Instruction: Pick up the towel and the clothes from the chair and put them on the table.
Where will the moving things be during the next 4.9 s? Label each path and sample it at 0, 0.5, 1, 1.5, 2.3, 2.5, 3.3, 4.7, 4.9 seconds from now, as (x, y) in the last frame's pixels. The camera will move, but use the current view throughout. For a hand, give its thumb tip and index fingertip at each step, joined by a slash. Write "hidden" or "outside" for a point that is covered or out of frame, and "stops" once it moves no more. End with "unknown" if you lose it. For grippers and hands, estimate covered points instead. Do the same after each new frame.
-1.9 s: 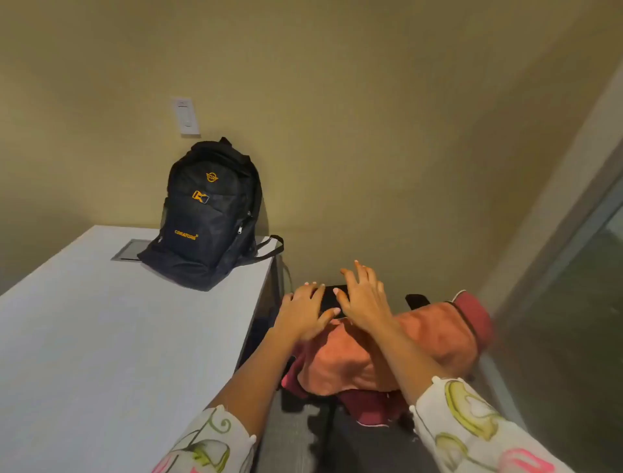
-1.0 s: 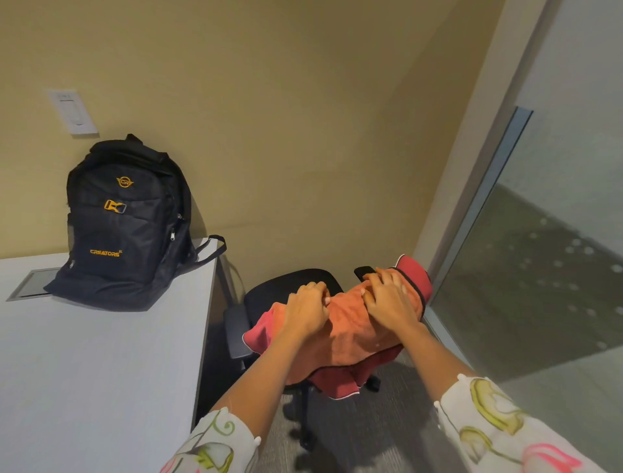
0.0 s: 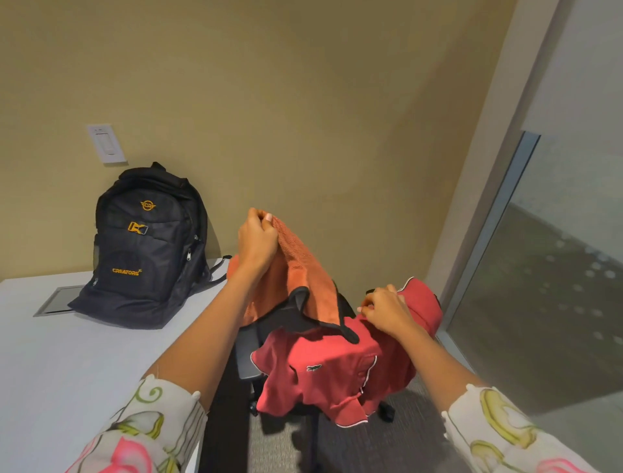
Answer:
orange and grey towel: (287, 275) (252, 284) (235, 290) (221, 294) (98, 330) (35, 354) outside outside outside
red shirt with white piping: (341, 363) (344, 361) (346, 356) (326, 337) (226, 332) (173, 347) outside outside outside
left hand: (263, 216)/(265, 220) (228, 229)/(230, 232) (214, 234)/(215, 237) (189, 233)/(191, 236) (29, 263)/(33, 266) outside outside outside outside
right hand: (356, 310)/(362, 311) (352, 320)/(355, 316) (344, 291)/(347, 294) (287, 237)/(291, 240) (135, 217)/(144, 226) (76, 227)/(87, 235) outside outside outside

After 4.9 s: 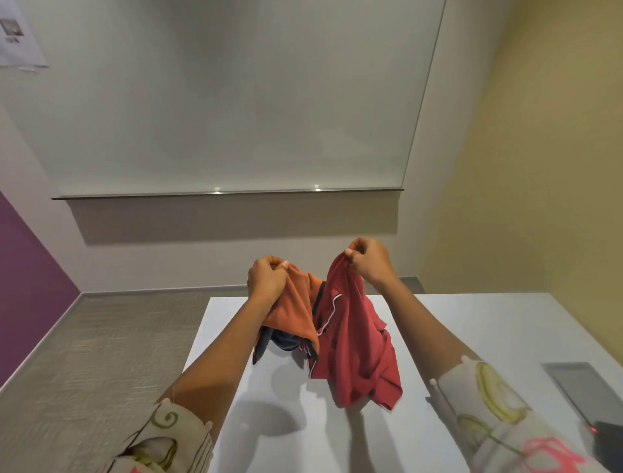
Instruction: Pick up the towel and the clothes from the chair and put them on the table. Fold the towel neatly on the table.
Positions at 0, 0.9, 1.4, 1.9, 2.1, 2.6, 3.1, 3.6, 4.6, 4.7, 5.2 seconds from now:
orange and grey towel: (292, 309) (270, 336) (270, 390) outside outside outside outside outside outside outside outside
red shirt with white piping: (354, 341) (344, 363) stops
left hand: (282, 261)/(283, 264) (246, 280)/(249, 281) (240, 329)/(250, 331) (275, 456)/(275, 410) (293, 472)/(308, 415) (272, 470)/(251, 469) (224, 411)/(221, 400) outside outside outside outside/(294, 472)
right hand: (348, 253)/(348, 257) (313, 312)/(325, 317) (315, 342)/(318, 347) (300, 414)/(304, 385) (306, 464)/(298, 429) outside outside/(513, 433) outside outside outside outside/(410, 471)

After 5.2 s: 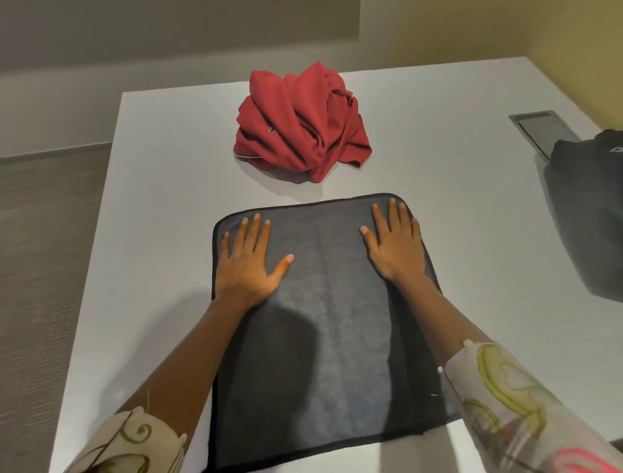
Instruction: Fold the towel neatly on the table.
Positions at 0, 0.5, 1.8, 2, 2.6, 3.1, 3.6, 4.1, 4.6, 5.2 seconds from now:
orange and grey towel: (326, 327) (327, 321) (335, 316) (335, 316) (325, 298) (326, 278) (316, 257) (314, 244) (318, 246) (320, 249)
left hand: (287, 256)/(263, 221) (305, 268)/(283, 232) (334, 413)/(333, 416) (355, 405)/(326, 406) (261, 359)/(263, 362) (217, 280)/(218, 275) (204, 214)/(203, 215) (205, 201)/(204, 196) (268, 218)/(260, 191) (291, 256)/(267, 220)
right hand: (367, 228)/(380, 204) (350, 256)/(365, 230) (378, 411)/(375, 405) (372, 377)/(370, 383) (422, 312)/(419, 310) (423, 256)/(421, 257) (406, 194)/(408, 201) (403, 181)/(405, 190) (374, 203)/(379, 188) (365, 225)/(377, 204)

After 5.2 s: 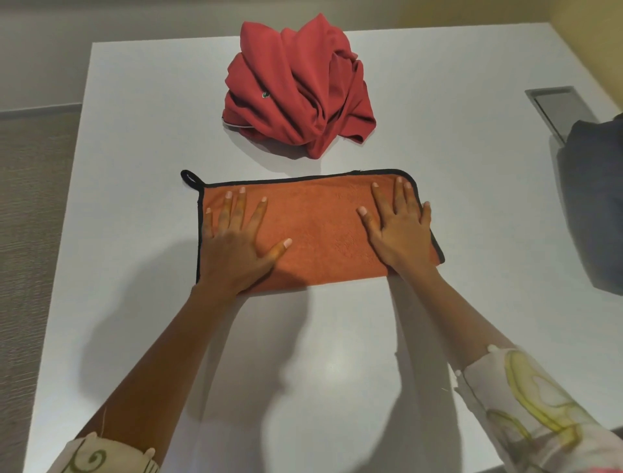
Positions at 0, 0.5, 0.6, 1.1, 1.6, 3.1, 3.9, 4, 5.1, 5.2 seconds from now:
orange and grey towel: (316, 232) (316, 233) (318, 233) (315, 233) (299, 235) (254, 230) (247, 237) (251, 235) (262, 237) (263, 236)
left hand: (285, 240)/(259, 199) (275, 244)/(250, 205) (275, 244)/(250, 205) (286, 253)/(262, 211) (278, 231)/(259, 204) (195, 228)/(191, 210) (226, 216)/(218, 186) (240, 223)/(228, 193) (251, 233)/(231, 195) (253, 235)/(238, 196)
right hand: (366, 208)/(380, 185) (377, 206)/(395, 185) (394, 206)/(419, 191) (409, 230)/(432, 240) (382, 219)/(385, 199) (208, 238)/(204, 232) (264, 211)/(276, 190) (264, 212)/(279, 186) (298, 214)/(322, 218) (293, 216)/(311, 223)

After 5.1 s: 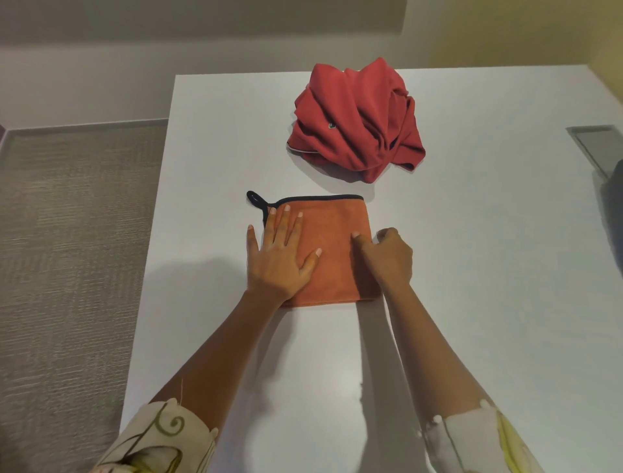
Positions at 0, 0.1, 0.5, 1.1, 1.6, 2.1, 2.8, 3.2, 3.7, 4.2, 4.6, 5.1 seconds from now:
orange and grey towel: (323, 252) (324, 251) (326, 249) (323, 250) (321, 249) (326, 242) (327, 231) (328, 231) (333, 223) (330, 225) (330, 227) (335, 230)
left hand: (315, 247)/(298, 212) (316, 249)/(304, 213) (321, 252)/(312, 221) (284, 305)/(310, 279) (285, 297)/(296, 284) (294, 257)/(290, 259) (292, 212)/(277, 220) (291, 202)/(274, 211) (327, 231)/(331, 215) (317, 216)/(320, 198) (297, 209)/(265, 216) (307, 221)/(288, 218)
right hand: (358, 232)/(377, 237) (353, 234)/(368, 241) (358, 236)/(377, 221) (376, 301)/(360, 282) (371, 269)/(363, 270) (378, 246)/(368, 253) (379, 200)/(372, 203) (383, 203)/(384, 214) (342, 225)/(344, 208) (345, 219)/(347, 203) (364, 221)/(385, 228) (364, 225)/(376, 228)

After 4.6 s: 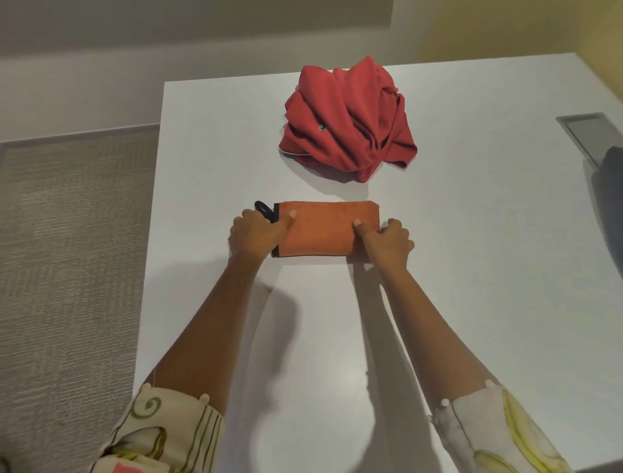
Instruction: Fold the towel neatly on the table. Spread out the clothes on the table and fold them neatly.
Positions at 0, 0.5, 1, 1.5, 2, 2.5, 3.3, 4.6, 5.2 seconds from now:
orange and grey towel: (325, 229) (328, 232) (402, 198) (578, 50) (558, 27) (521, 56) (558, 16) (533, 53) (533, 53)
red shirt with white piping: (348, 119) (348, 119) (348, 119) (348, 119) (348, 119) (348, 119) (350, 123) (379, 248) (405, 211)
left hand: (292, 212)/(260, 221) (302, 224)/(283, 221) (360, 201)/(340, 202) (480, 85)/(452, 101) (484, 59)/(465, 71) (469, 78)/(450, 88) (401, 70)/(374, 49) (361, 196)/(332, 185) (423, 48)/(426, 52)
right hand: (358, 221)/(380, 227) (358, 226)/(370, 228) (423, 203)/(420, 202) (551, 85)/(542, 103) (546, 57)/(540, 70) (518, 79)/(516, 90) (469, 76)/(468, 63) (441, 216)/(446, 217) (412, 158)/(404, 149)

